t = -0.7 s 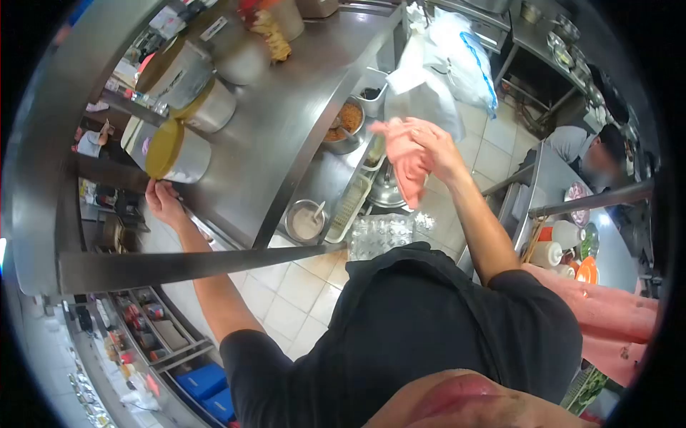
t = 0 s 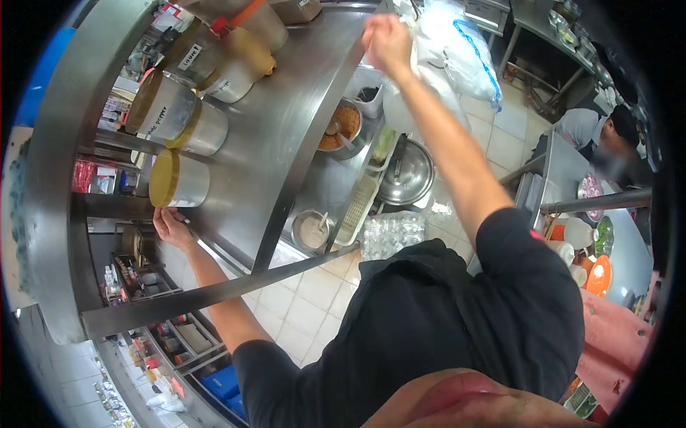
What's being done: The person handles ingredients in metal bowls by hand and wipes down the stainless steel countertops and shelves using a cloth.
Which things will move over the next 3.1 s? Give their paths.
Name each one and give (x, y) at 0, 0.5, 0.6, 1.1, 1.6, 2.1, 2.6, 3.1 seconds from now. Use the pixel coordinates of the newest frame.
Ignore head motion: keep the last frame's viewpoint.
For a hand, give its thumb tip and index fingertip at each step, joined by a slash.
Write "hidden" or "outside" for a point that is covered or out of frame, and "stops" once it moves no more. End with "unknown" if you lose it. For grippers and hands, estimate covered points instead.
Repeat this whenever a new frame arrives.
pink cleaning cloth: (372, 37) (367, 100) (351, 30) (252, 175) (404, 152) (448, 251) (422, 225) (313, 199)
small metal bowl of pale sauce with spoon: (313, 231) (313, 231) (313, 231) (313, 231) (313, 231) (313, 231) (311, 232) (294, 237)
left hand: (164, 209)/(161, 204) (163, 211)/(160, 206) (162, 211)/(160, 204) (162, 214)/(160, 208) (163, 216)/(160, 210) (190, 243)/(183, 240) (299, 244)/(299, 245) (282, 252)/(283, 253)
right hand: (378, 32)/(368, 26) (300, 1)/(289, 6) outside (270, 188)/(267, 189) (401, 148)/(390, 149) (447, 228)/(444, 229) (420, 202)/(415, 204) (323, 207)/(312, 186)

